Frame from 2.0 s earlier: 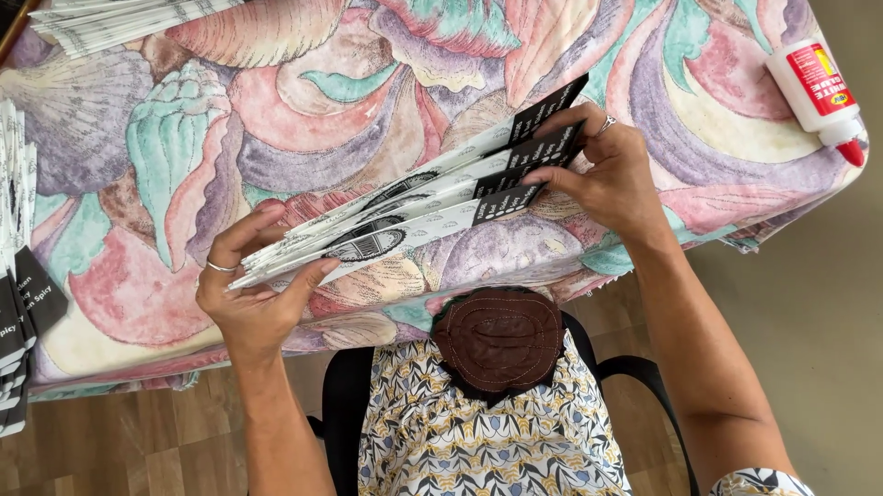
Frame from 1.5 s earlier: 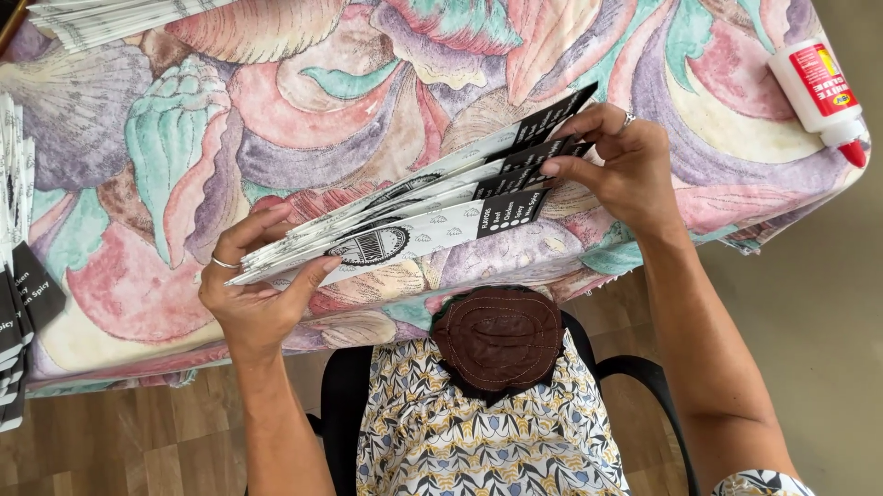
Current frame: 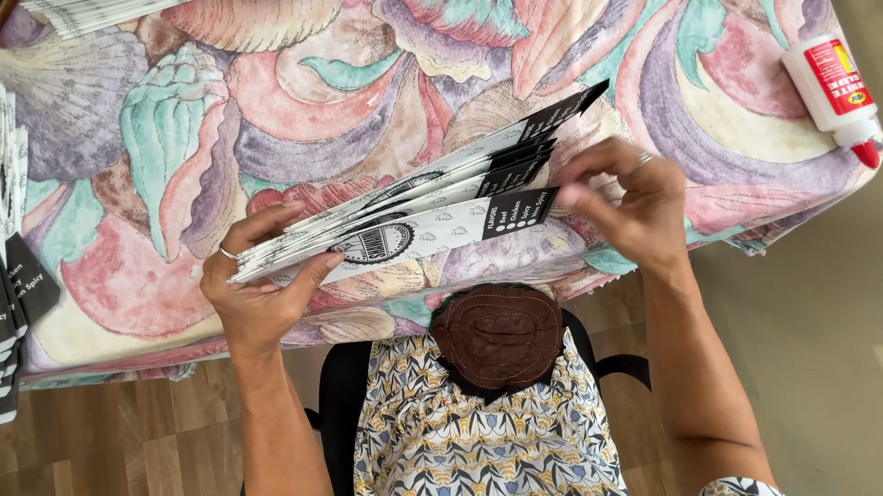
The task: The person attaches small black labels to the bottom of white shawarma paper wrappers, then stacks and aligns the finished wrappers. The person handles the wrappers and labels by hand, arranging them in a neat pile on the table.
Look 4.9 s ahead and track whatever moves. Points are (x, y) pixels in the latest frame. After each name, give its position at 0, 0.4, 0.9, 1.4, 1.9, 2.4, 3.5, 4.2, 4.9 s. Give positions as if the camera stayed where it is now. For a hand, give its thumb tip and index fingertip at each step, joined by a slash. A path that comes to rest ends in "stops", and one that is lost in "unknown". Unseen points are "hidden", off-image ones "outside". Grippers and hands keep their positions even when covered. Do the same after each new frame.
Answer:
left hand: (338, 249)/(289, 207) (339, 249)/(290, 208) (340, 249)/(291, 208) (344, 257)/(298, 211) (348, 259)/(302, 212) (348, 265)/(295, 211) (350, 271)/(292, 209) (356, 272)/(305, 209) (352, 266)/(306, 208)
right hand: (552, 191)/(564, 177) (534, 179)/(550, 153) (538, 195)/(558, 161) (535, 186)/(564, 141) (565, 166)/(584, 131) (598, 100)/(604, 96) (564, 151)/(570, 139) (552, 147)/(556, 124) (559, 126)/(564, 125)

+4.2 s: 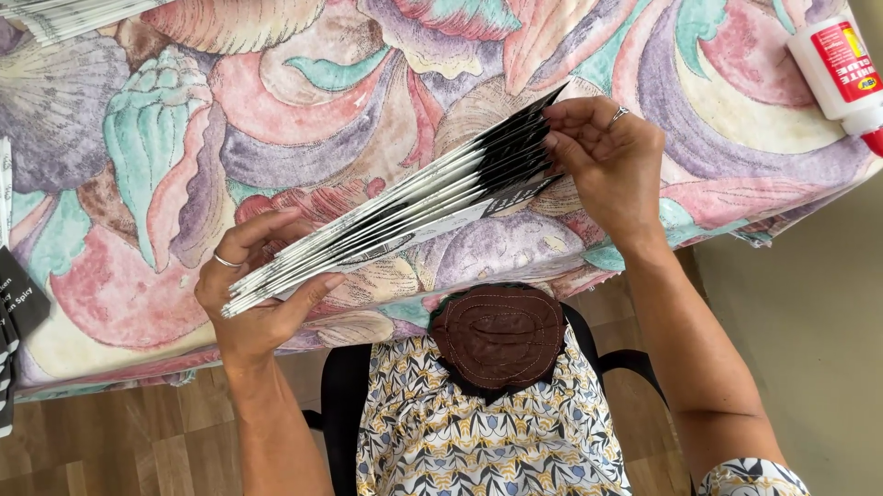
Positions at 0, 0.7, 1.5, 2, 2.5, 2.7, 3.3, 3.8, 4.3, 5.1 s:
stack of black-and-white shawarma wrappers: (400, 214) (400, 214) (396, 214) (387, 218) (386, 230) (387, 230) (387, 233) (419, 270) (419, 336) (420, 463)
left hand: (344, 274)/(289, 212) (340, 268)/(291, 211) (339, 264)/(292, 213) (331, 255)/(287, 212) (339, 267)/(280, 214) (330, 252)/(283, 217) (332, 251)/(280, 216) (323, 298)/(260, 226) (545, 408)/(503, 395) (464, 404)/(463, 397)
right hand: (544, 139)/(547, 116) (551, 118)/(555, 117) (550, 94)/(549, 86) (565, 160)/(530, 90) (517, 208)/(524, 117) (526, 204)/(530, 124) (533, 198)/(523, 172) (593, 233)/(605, 205) (531, 403)/(530, 378) (485, 401)/(479, 378)

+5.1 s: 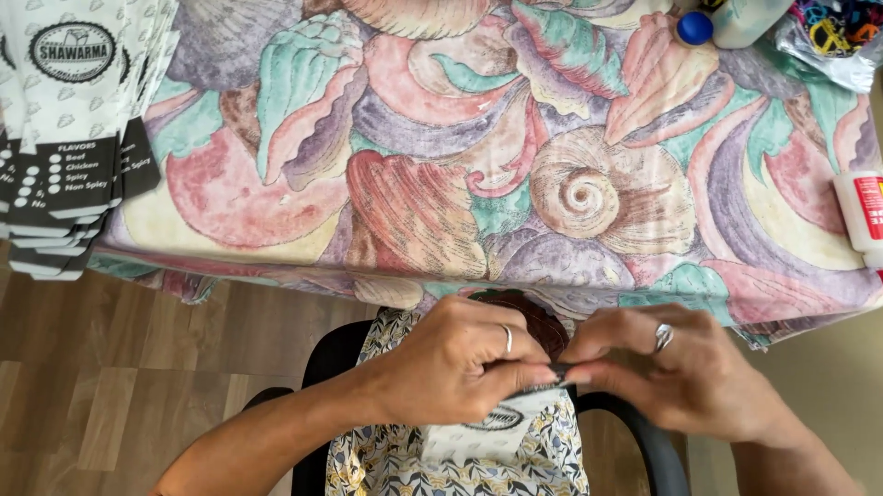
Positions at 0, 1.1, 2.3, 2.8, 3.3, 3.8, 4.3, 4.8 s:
stack of black-and-white shawarma wrappers: (497, 420) (494, 386) (482, 328) (493, 216) (442, 197) hidden hidden hidden
white shawarma wrapper with black end: (72, 96) (72, 96) (72, 96) (72, 96) (72, 96) (87, 86) (297, 111) (529, 149)
white shawarma wrapper with black end: hidden hidden hidden hidden hidden hidden (236, 117) (428, 143)
left hand: (555, 377)/(551, 373) (510, 338)/(510, 333) (485, 310)/(490, 304) (365, 258)/(348, 203) (336, 194)/(307, 145) (102, 134)/(66, 88) (336, 162)/(285, 117) (456, 219)/(447, 151)
right hand: (570, 382)/(573, 359) (536, 339)/(530, 325) (533, 344)/(519, 265) (645, 196)/(673, 167) (546, 192)/(555, 176) unknown

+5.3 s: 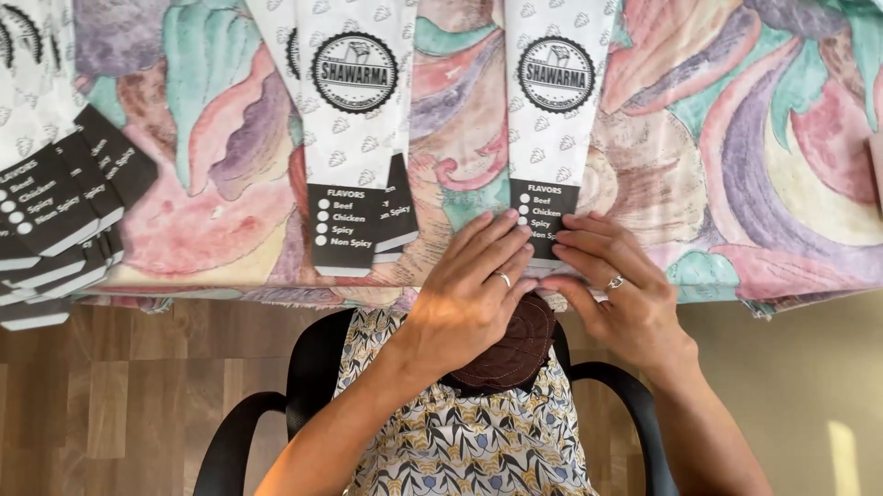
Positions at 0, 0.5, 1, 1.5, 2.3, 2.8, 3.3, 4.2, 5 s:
white shawarma wrapper with black end: (552, 124) (562, 133) (562, 133) (549, 135) (686, 121) stops
white shawarma wrapper with black end: (350, 127) (350, 127) (350, 127) (350, 127) (500, 132) (546, 117) (553, 119) (565, 122) (576, 130)
white shawarma wrapper with black end: hidden hidden hidden hidden hidden (499, 123) (426, 114) (422, 121) (422, 121)
left hand: (535, 280)/(535, 249) (542, 277)/(540, 270) (545, 261)/(540, 255) (468, 264)/(484, 236) (473, 208)/(484, 149) (525, 187)/(473, 129) (435, 191)/(416, 134) (567, 271)/(565, 249) (566, 254)/(560, 248)
right hand: (543, 283)/(557, 256) (566, 279)/(569, 273) (566, 267)/(574, 264) (551, 269)/(541, 251) (524, 292)/(535, 240) (670, 207)/(669, 198) unknown

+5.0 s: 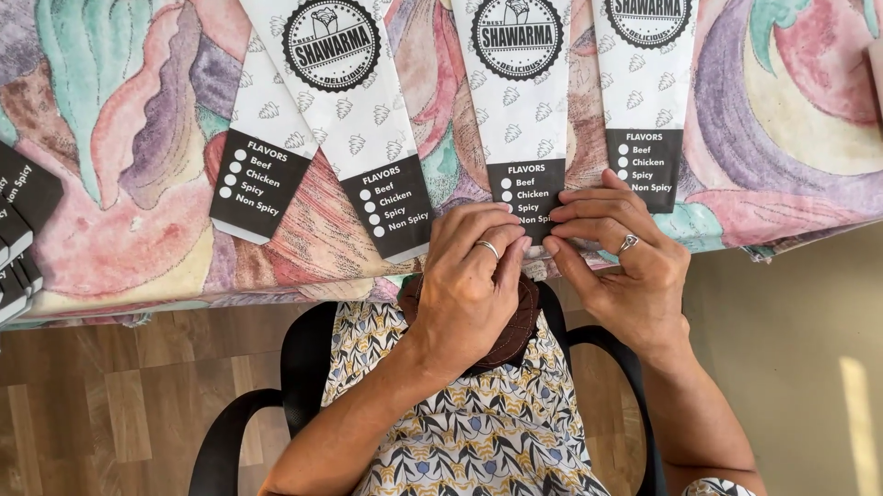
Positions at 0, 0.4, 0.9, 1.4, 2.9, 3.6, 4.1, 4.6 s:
white shawarma wrapper with black end: (644, 76) (644, 76) (676, 79) (817, 84) (799, 79) stops
white shawarma wrapper with black end: (520, 94) (528, 94) (529, 67) (703, 76) (716, 83) stops
white shawarma wrapper with black end: (355, 105) (355, 105) (355, 105) (355, 105) (495, 105) (484, 104) (484, 103) (520, 91)
left hand: (529, 236)/(521, 230) (520, 244)/(526, 223) (555, 241)/(551, 201) (687, 219)/(711, 206) (485, 243)/(482, 226) (495, 252)/(489, 244) (474, 247)/(486, 232) (523, 240)/(539, 207)
right hand: (546, 236)/(559, 237) (565, 231)/(570, 238) (666, 208)/(668, 191) (822, 207)/(810, 199) (495, 293)/(503, 258) (516, 254)/(517, 254) (525, 245)/(521, 243) (653, 215)/(655, 208)

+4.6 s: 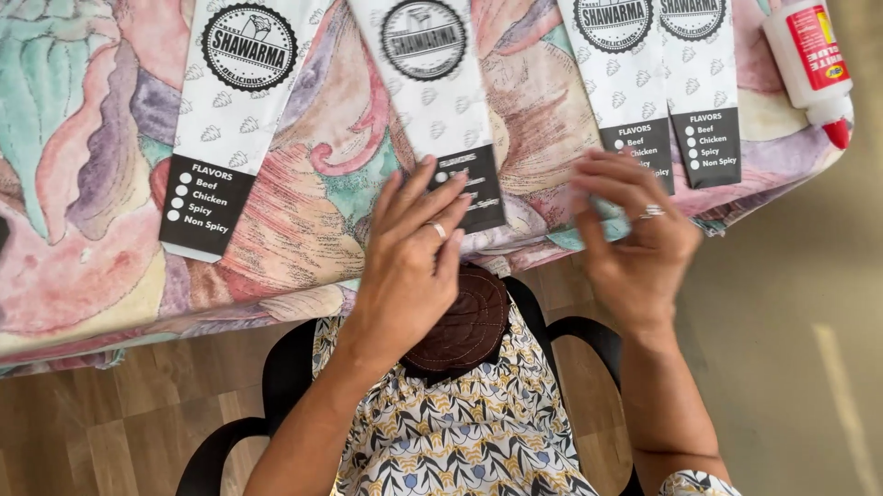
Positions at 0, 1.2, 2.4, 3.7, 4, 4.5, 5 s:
white shawarma wrapper with black end: (439, 94) (553, 77) (529, 77) (567, 83) (561, 83) (558, 81) (553, 86)
white shawarma wrapper with black end: (232, 110) (230, 111) (401, 108) (481, 94) (483, 99) (487, 98) (486, 105)
left hand: (463, 233)/(472, 200) (196, 241)/(209, 168) (430, 255)/(425, 245) (490, 226)/(502, 198) (490, 230)/(502, 200) (493, 227)/(506, 198) (100, 225)/(88, 202)
right hand: (574, 193)/(571, 185) (581, 210)/(579, 199) (445, 255)/(448, 244) (569, 204)/(569, 194) (576, 196)/(568, 188) (581, 195)/(572, 187) (645, 199)/(643, 189)

